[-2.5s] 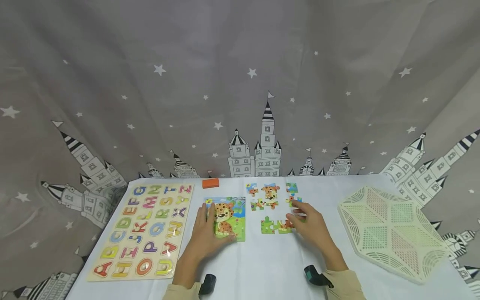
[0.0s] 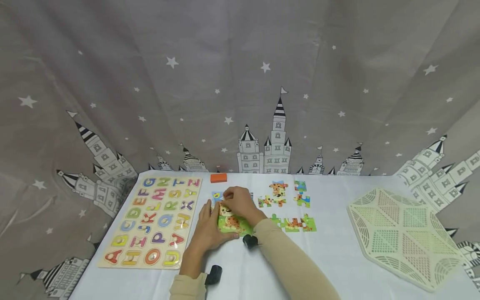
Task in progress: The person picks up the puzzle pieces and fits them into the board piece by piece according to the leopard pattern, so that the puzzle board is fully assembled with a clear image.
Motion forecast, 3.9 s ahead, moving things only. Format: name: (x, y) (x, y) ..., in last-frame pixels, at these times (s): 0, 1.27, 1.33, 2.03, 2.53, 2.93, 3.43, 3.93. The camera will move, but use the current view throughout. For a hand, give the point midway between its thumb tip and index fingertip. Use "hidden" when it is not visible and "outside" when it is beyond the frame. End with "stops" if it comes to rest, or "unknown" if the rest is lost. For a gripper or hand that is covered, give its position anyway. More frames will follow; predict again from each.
leopard forehead puzzle piece: (278, 188) (258, 183) (251, 186) (231, 199) stops
blue corner puzzle piece with leaves: (300, 186) (300, 186) (300, 186) (300, 186) (300, 186) (299, 186) (300, 183) (253, 195)
right hand: (216, 197) (253, 179) (246, 182) (226, 196) (258, 183) (292, 183) (291, 180) (248, 188)

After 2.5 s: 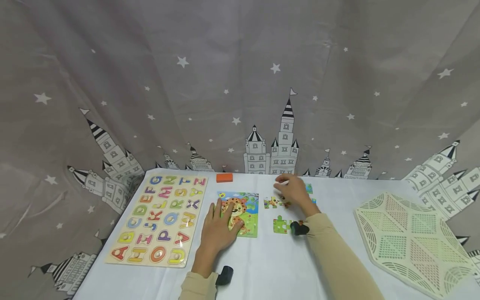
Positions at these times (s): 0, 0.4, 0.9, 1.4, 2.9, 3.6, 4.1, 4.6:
blue corner puzzle piece with leaves: (308, 187) (306, 188) (307, 185) (260, 196) (252, 199) stops
leopard cheek and grass puzzle piece: (270, 203) (270, 203) (270, 203) (270, 203) (270, 202) (226, 210) stops
right hand: (264, 184) (298, 184) (297, 181) (254, 189) (262, 201) (220, 208) stops

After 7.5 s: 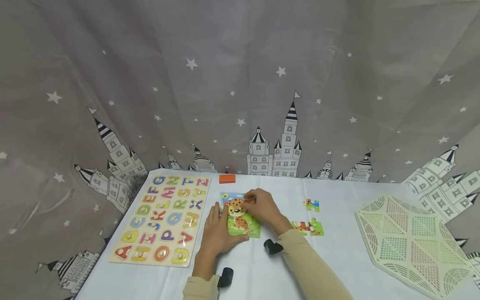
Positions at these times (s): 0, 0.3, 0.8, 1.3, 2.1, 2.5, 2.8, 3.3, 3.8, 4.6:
blue and green edge puzzle piece: (312, 205) (312, 205) (313, 204) (309, 203) (253, 212) stops
green grass corner puzzle piece: (282, 225) (282, 225) (282, 225) (282, 225) hidden hidden hidden (282, 225) (281, 224) (231, 226)
right hand: (236, 202) (282, 197) (302, 207) (299, 202) (240, 208) (239, 209) (242, 209) (275, 222) (271, 225) (230, 216)

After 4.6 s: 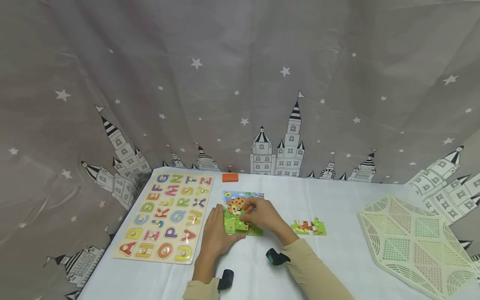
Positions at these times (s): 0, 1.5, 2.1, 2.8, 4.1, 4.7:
leopard paws puzzle piece: (303, 227) hidden (302, 226) (246, 223) (242, 225) (243, 227)
right hand: (233, 214) (265, 211) (294, 227) (241, 220) (234, 220) (252, 213)

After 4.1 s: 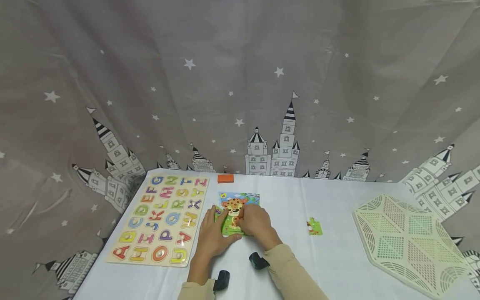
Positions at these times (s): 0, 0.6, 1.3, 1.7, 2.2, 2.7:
green corner puzzle piece with brown patch: (315, 227) (315, 227) (314, 226) (309, 227) (270, 223) hidden
right hand: (230, 221) (247, 214) (302, 224) (297, 220) (261, 215) unknown

